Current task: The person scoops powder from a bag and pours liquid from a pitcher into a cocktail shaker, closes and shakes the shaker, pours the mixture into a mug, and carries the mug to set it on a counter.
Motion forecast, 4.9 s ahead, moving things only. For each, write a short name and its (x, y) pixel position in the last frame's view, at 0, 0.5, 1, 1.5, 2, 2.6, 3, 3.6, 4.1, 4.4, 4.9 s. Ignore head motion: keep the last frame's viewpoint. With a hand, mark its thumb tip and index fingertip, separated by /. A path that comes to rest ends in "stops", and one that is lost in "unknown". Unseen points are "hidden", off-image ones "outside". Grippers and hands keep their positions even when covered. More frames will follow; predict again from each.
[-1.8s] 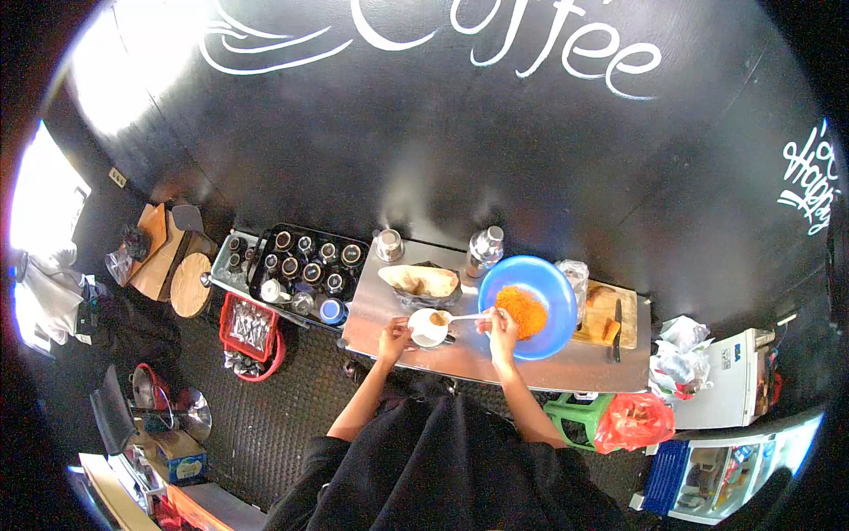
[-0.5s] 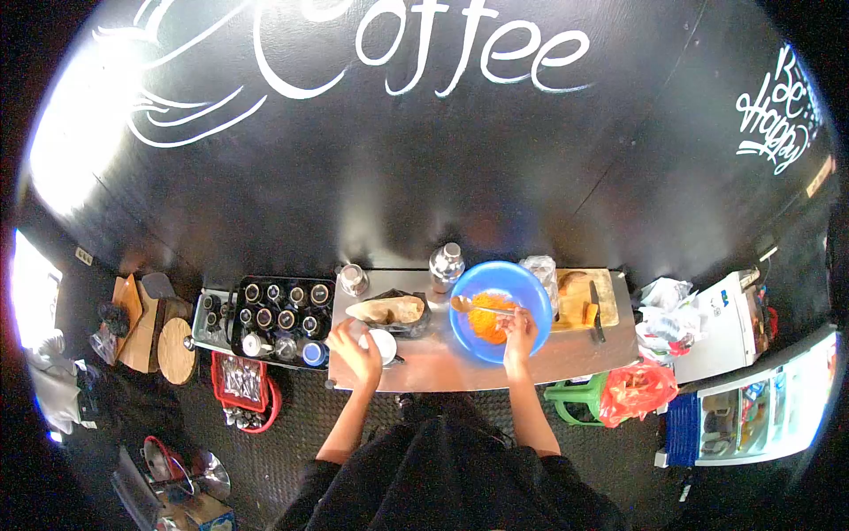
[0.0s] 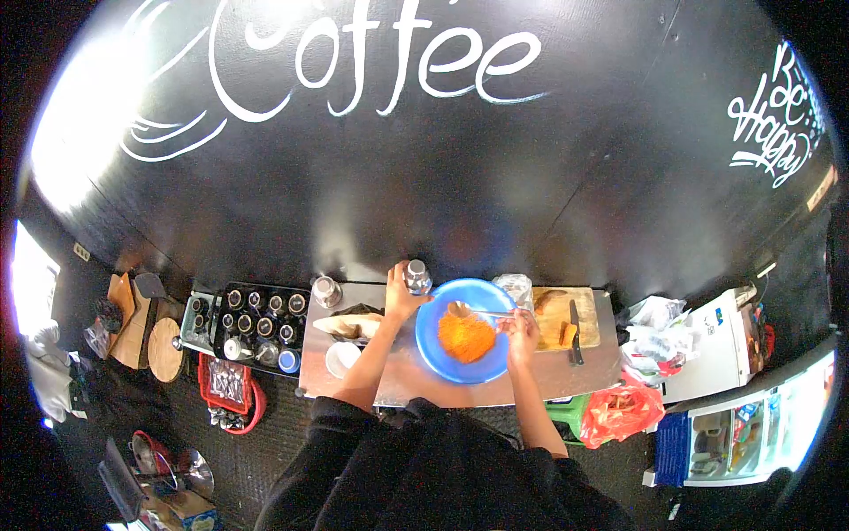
metal spoon: (479, 312) (480, 308) (423, 329) (413, 349) (381, 335) (381, 336) (388, 338) stops
steel cocktail shaker body: (417, 284) (403, 276) (366, 307) (378, 377) (382, 387) (383, 386) (384, 385) (384, 386) (400, 372) (417, 393) (402, 358)
steel cocktail shaker lid: (417, 272) (400, 264) (342, 298) (374, 372) (380, 382) (382, 380) (383, 380) (384, 382) (403, 359) (418, 347) (404, 286)
left hand: (431, 296)/(409, 263) (419, 281)/(389, 254) (375, 328)/(340, 287) (384, 391)/(366, 354) (383, 401)/(372, 365) (384, 401)/(374, 363) (387, 399)/(373, 361) (392, 402)/(367, 360) (401, 396)/(396, 358) (399, 415)/(423, 360) (409, 380)/(394, 343)
right hand: (517, 310)/(511, 312) (519, 303)/(511, 305) (460, 315)/(452, 319) (449, 351)/(440, 352) (407, 333)/(401, 333) (397, 329)/(394, 335) (392, 340)/(406, 327) (368, 408)/(386, 360) (381, 385)/(404, 347) (422, 385)/(399, 329) (389, 300)/(400, 293)

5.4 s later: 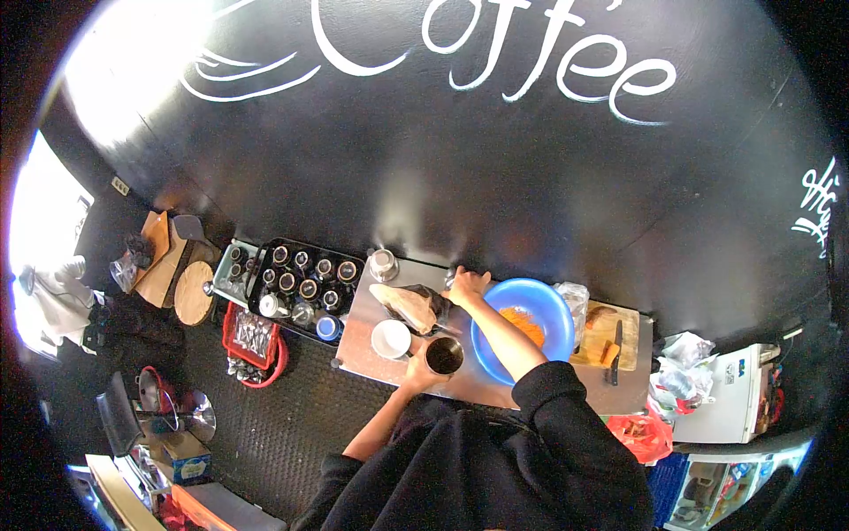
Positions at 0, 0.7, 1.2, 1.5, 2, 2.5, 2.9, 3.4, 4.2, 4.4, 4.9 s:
metal spoon: (442, 329) (438, 327) (438, 325) (441, 320) (453, 341) (469, 369) (477, 360) (465, 355) (456, 355) (455, 358) (426, 318)
steel cocktail shaker body: (444, 356) (434, 368) (433, 373) (431, 374) (434, 373) (440, 367) (445, 354) (447, 347) (447, 348) (447, 349) (444, 354)
left hand: (451, 375)/(440, 339) (441, 391)/(430, 350) (436, 397)/(428, 356) (434, 398)/(425, 357) (437, 397)/(426, 359) (442, 389)/(434, 353) (449, 378)/(434, 345) (452, 371)/(432, 332) (451, 367)/(435, 335) (451, 366)/(436, 336) (446, 373)/(429, 343)
right hand: (441, 298)/(462, 274) (448, 328)/(449, 321) (445, 324)/(443, 322) (450, 315)/(449, 312) (493, 337)/(484, 336) (510, 369)/(498, 368) (517, 362)/(506, 361) (481, 359)/(476, 354) (467, 362)/(461, 354) (465, 358)/(461, 353) (460, 305)/(448, 308)

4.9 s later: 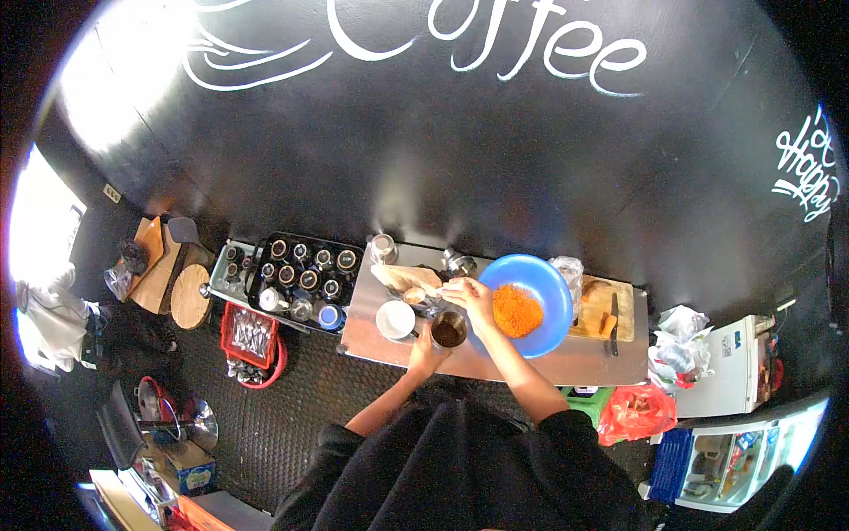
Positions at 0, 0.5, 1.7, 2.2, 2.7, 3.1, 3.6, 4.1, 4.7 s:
steel cocktail shaker lid: (458, 263) (458, 263) (467, 258) (468, 312) (455, 322) (458, 324) (484, 322) (580, 351) (568, 349)
left hand: (452, 349)/(433, 320) (450, 350)/(434, 323) (458, 347)/(434, 322) (464, 345)/(445, 309) (460, 344)/(446, 309) (455, 348)/(444, 313) (450, 342)/(434, 311) (507, 361)/(515, 340) (535, 376)/(544, 352)
right hand: (462, 278)/(451, 282) (451, 289)/(448, 293) (465, 253)/(476, 252) (456, 329)/(475, 295) (444, 339)/(462, 305) (443, 340)/(464, 309) (465, 337)/(492, 311) (566, 351)/(586, 338) (559, 350)/(579, 339)

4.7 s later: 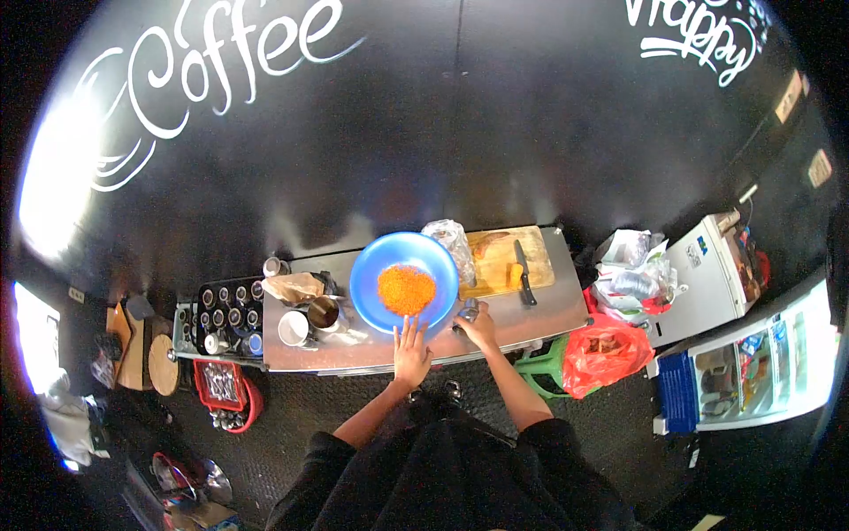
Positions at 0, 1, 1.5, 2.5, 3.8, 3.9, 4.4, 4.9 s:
clear plastic pitcher: hidden hidden hidden (537, 400) (360, 350) (358, 350) (342, 348) (344, 346)
left hand: (427, 349)/(425, 323) (535, 343)/(535, 325) (531, 346)/(534, 327) (474, 390)/(474, 381) (333, 363)/(333, 337) (329, 360)/(332, 335) (322, 348)/(333, 336) (322, 347)/(332, 330)
right hand: (454, 317)/(479, 300) (529, 341)/(533, 340) (530, 339)/(528, 339) (562, 419)/(557, 418) (376, 373)/(388, 386) (377, 370)/(391, 387) (344, 363)/(365, 381) (347, 362)/(369, 378)

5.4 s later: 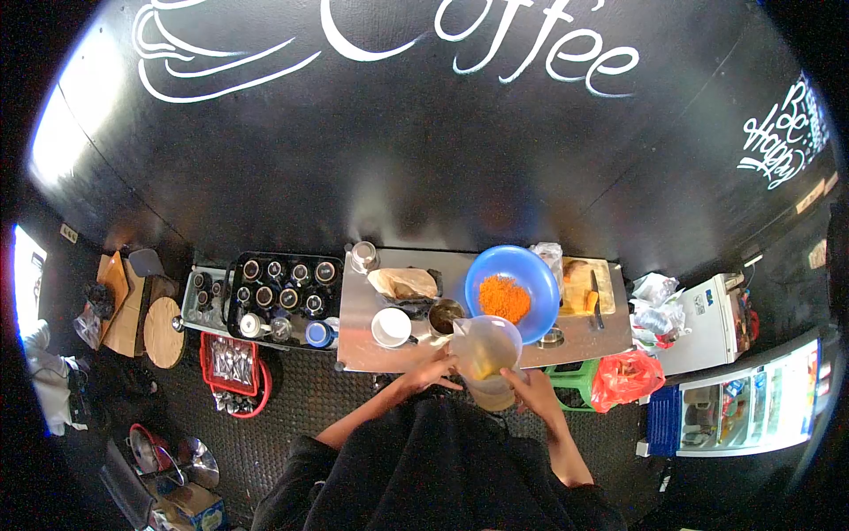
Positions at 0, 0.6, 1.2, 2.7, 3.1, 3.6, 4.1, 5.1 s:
clear plastic pitcher: (487, 358) (483, 356) (478, 353) (492, 347) (541, 356) (595, 351) (593, 328) (609, 320)
left hand: (461, 358)/(460, 341) (457, 358)/(458, 345) (457, 357)/(453, 344) (486, 358)/(478, 331) (534, 360)/(532, 332) (602, 346)/(606, 328) (602, 329)/(602, 310) (561, 345)/(563, 330)
right hand: (504, 373)/(513, 388) (505, 371)/(515, 382) (503, 367)/(511, 384) (535, 373)/(530, 384) (582, 390)/(567, 402) (626, 377)/(613, 383) (631, 349)/(619, 353) (645, 328)/(654, 319)

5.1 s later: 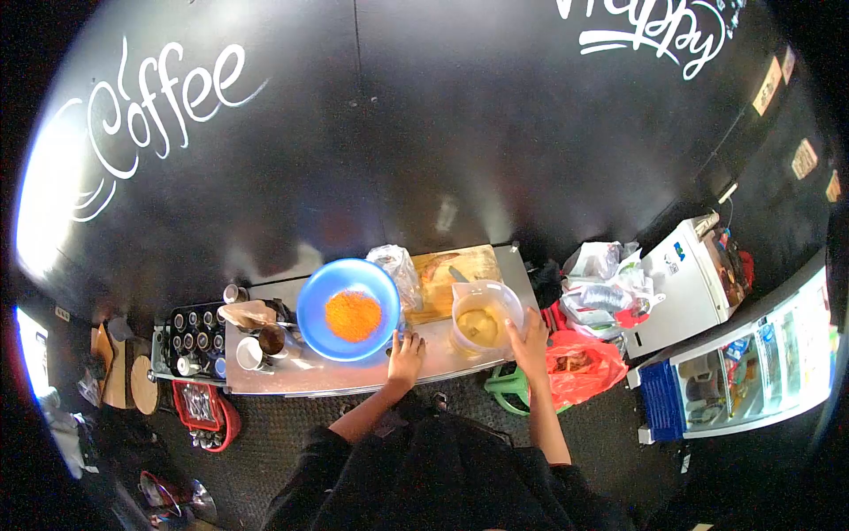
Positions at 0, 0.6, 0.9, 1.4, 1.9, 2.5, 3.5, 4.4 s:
steel cocktail shaker body: (273, 340) (273, 340) (273, 340) (273, 340) (274, 340) (276, 342) (232, 366) (228, 365)
steel cocktail shaker lid: (397, 345) (404, 336) (347, 331) (275, 326) (261, 332) (263, 334) (220, 314) (222, 314)
left hand: (419, 356)/(418, 338) (402, 341)/(402, 323) (327, 338)/(328, 313) (274, 353)/(238, 328) (286, 354)/(267, 324) (284, 345)/(269, 326) (233, 357)/(236, 324) (230, 355)/(237, 321)
right hand: (507, 324)/(529, 308) (453, 338)/(472, 316) (343, 338)/(353, 313) (264, 335)/(278, 316) (255, 345)/(263, 319) (258, 346)/(266, 319) (218, 342)/(229, 292) (217, 345)/(222, 295)

